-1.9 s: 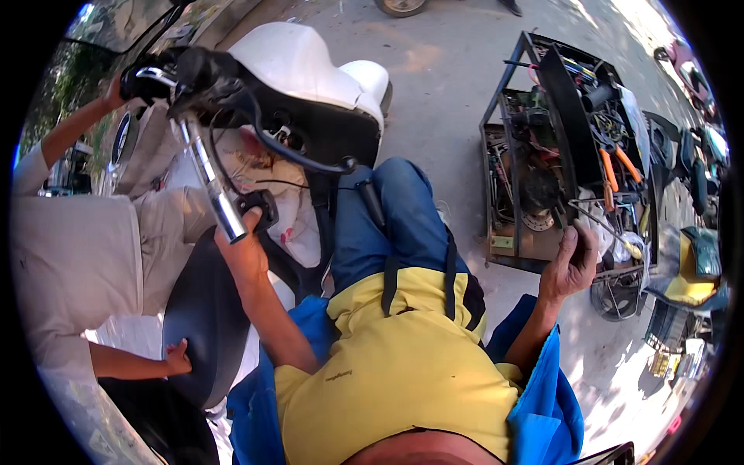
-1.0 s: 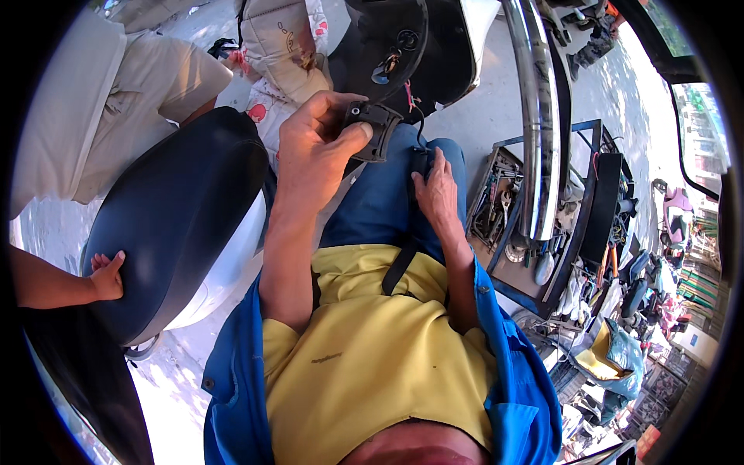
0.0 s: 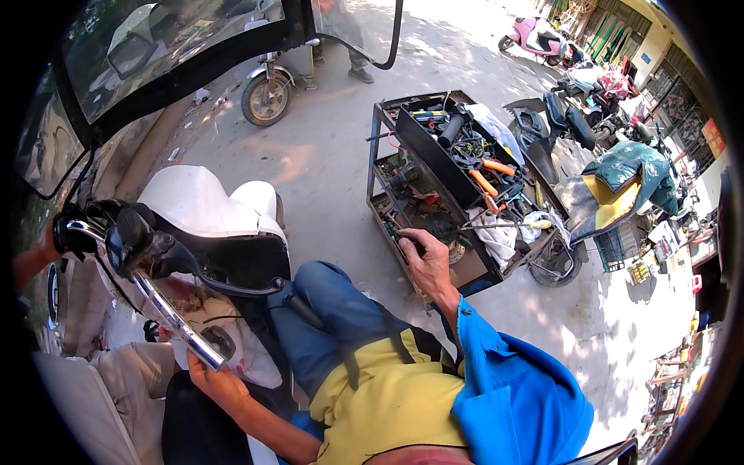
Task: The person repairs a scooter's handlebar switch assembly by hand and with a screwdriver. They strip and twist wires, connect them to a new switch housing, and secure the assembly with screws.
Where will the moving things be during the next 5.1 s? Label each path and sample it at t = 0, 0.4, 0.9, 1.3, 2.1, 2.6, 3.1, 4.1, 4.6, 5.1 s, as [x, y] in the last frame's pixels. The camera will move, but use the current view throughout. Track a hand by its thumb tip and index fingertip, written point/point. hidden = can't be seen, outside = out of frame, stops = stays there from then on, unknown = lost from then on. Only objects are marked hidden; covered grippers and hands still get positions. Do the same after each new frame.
black handlebar switch housing: [215, 344] [204, 345] [191, 340] [197, 343] [222, 339] stops
long screwdriver with reddish-brown handle: [485, 196] [485, 196] [485, 196] [485, 196] [472, 237] [282, 336] [269, 337] [256, 354] [258, 364] [265, 348]
left hand: [211, 348]/[195, 333] [195, 346]/[186, 336] [187, 340]/[180, 332] [191, 345]/[182, 335] [220, 341]/[208, 333] [225, 341]/[214, 333] [224, 344]/[213, 335] [225, 339]/[214, 325] stops
right hand: [403, 243]/[403, 232] [443, 250]/[446, 239] [533, 222]/[537, 213] [506, 235]/[514, 224] [553, 240]/[558, 220] [325, 332]/[340, 315] [308, 333]/[318, 327] [286, 351]/[274, 354] [286, 365]/[265, 364] [299, 358]/[276, 347]

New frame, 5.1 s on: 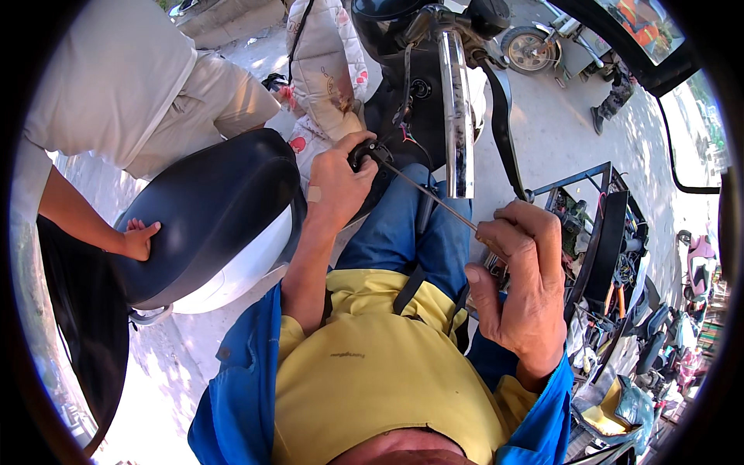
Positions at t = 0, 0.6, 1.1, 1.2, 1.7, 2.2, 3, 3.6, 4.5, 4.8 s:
long screwdriver with reddish-brown handle: [464, 221] [462, 227] [463, 229] [462, 231] [466, 224] [464, 224] [458, 224] [462, 226] [452, 222] [450, 227]
right hand: [468, 258]/[485, 235] [475, 258]/[482, 235] [469, 262]/[482, 244] [472, 261]/[480, 244] [486, 250]/[503, 218] [477, 253]/[494, 234] [481, 253]/[486, 237] [482, 256]/[492, 240] [479, 256]/[489, 244] [475, 258]/[486, 250]

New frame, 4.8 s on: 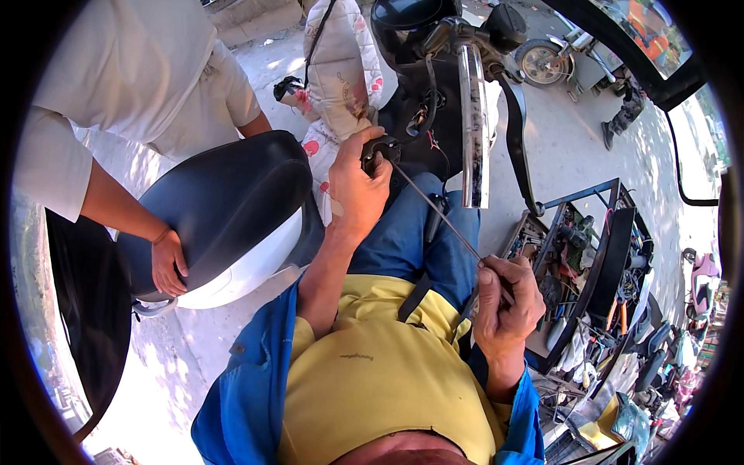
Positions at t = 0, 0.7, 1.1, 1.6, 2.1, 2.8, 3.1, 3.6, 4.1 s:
black handlebar switch housing: [380, 155] [374, 153] [374, 155] [377, 157] [369, 155] [359, 145] [371, 144] [372, 147] [380, 153]
long screwdriver with reddish-brown handle: [460, 236] [459, 235] [460, 236] [464, 235] [459, 235] [445, 229] [448, 225] stops
left hand: [380, 156]/[374, 133] [369, 154]/[366, 129] [371, 155]/[369, 132] [372, 154]/[371, 132] [365, 154]/[362, 131] [360, 146]/[352, 121] [366, 145]/[365, 123] [365, 147]/[364, 124] [375, 153]/[376, 130]
right hand: [483, 268]/[494, 260] [482, 276]/[492, 264] [482, 267]/[492, 258] [491, 263]/[496, 259] [486, 267]/[500, 252] [470, 266]/[476, 250] [470, 263]/[479, 242] [479, 259]/[478, 255] [483, 258]/[475, 253]

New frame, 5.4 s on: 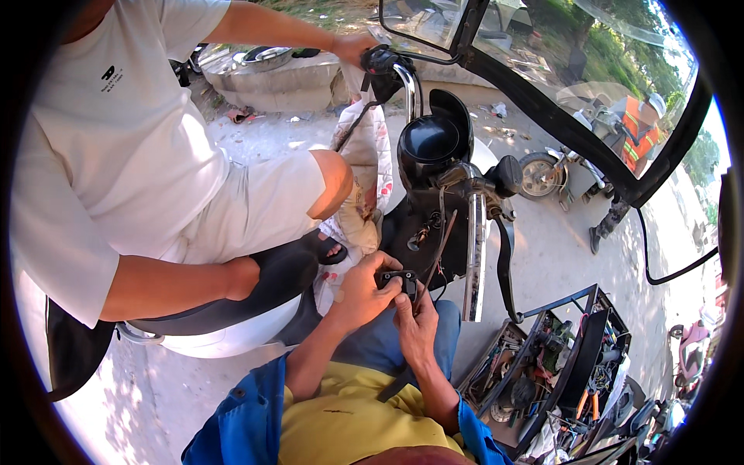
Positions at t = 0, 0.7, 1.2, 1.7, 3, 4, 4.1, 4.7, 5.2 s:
black handlebar switch housing: [396, 282] [406, 294] [397, 293] [404, 290] [394, 284] [425, 302] [429, 303] [436, 312] [431, 313]
long screwdriver with reddish-brown handle: [432, 267] [440, 273] [430, 269] [432, 268] [428, 263] [471, 269] [472, 272] [488, 288] [492, 289]
left hand: [398, 279]/[396, 268] [416, 186]/[417, 160] [454, 162]/[414, 113] [425, 181]/[419, 149] [386, 294]/[382, 273] [398, 311]/[396, 297] [393, 311]/[394, 300] [380, 280]/[379, 277] [393, 285]/[393, 283]
right hand: [400, 294]/[405, 279] [408, 296]/[409, 289] [399, 296]/[401, 285] [406, 293]/[405, 288] [399, 297]/[396, 284] [427, 303]/[428, 294] [430, 303]/[432, 295] [432, 314]/[440, 303] [427, 314]/[437, 302]

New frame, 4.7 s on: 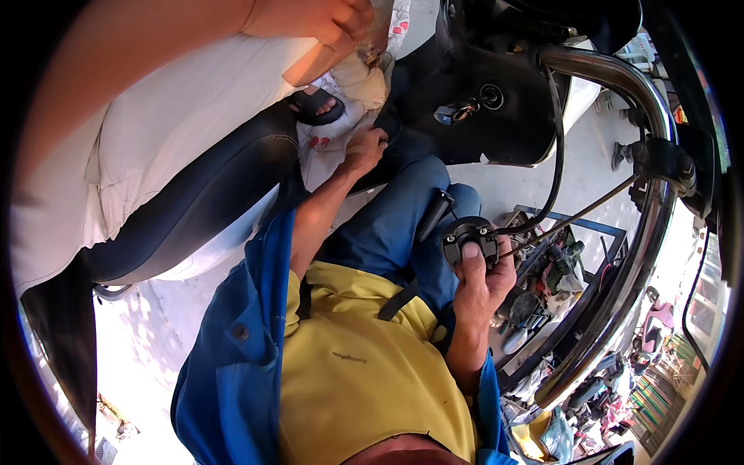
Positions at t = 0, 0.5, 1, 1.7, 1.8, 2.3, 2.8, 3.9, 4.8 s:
black handlebar switch housing: [470, 242] [463, 243] [458, 235] [442, 204] [441, 202] [432, 201] [433, 204] [437, 213] [434, 211]
long screwdriver with reddish-brown handle: [546, 232] [551, 236] [539, 233] [511, 193] [505, 182] [490, 168] [484, 161] [476, 162] [471, 157]
left hand: [385, 145]/[384, 140] [399, 147]/[400, 144] [403, 144]/[404, 142] [370, 170]/[376, 164] [366, 179]/[371, 174] [404, 215]/[407, 213] [410, 213]/[412, 216] [419, 219]/[420, 220] [420, 217]/[421, 219]
right hand: [465, 247]/[476, 226] [459, 247]/[472, 226] [455, 237]/[464, 217] [445, 208]/[452, 194] [441, 205]/[448, 191] [436, 204]/[446, 183] [434, 208]/[443, 182] [439, 207]/[440, 190] [430, 211]/[437, 187]

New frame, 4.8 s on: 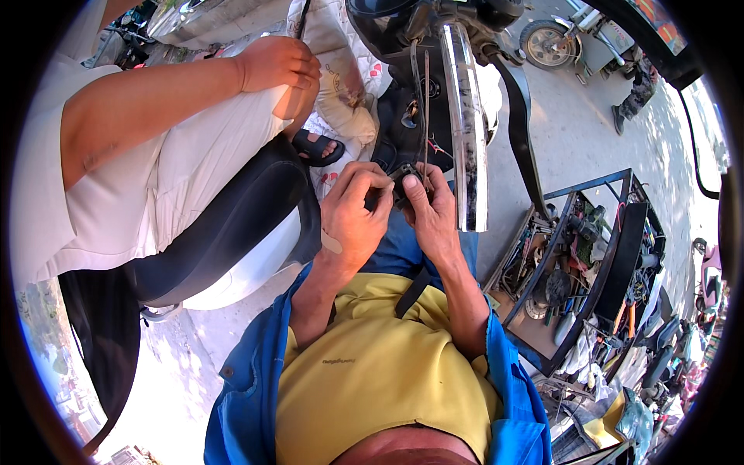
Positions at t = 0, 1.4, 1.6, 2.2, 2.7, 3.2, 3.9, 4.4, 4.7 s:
left hand: [388, 185]/[384, 182] [393, 187]/[385, 177] [394, 186]/[385, 169] [398, 183]/[393, 168] [400, 183]/[397, 168] [402, 179]/[398, 169] [405, 181]/[407, 168] [406, 181]/[402, 172] [406, 181]/[401, 172]

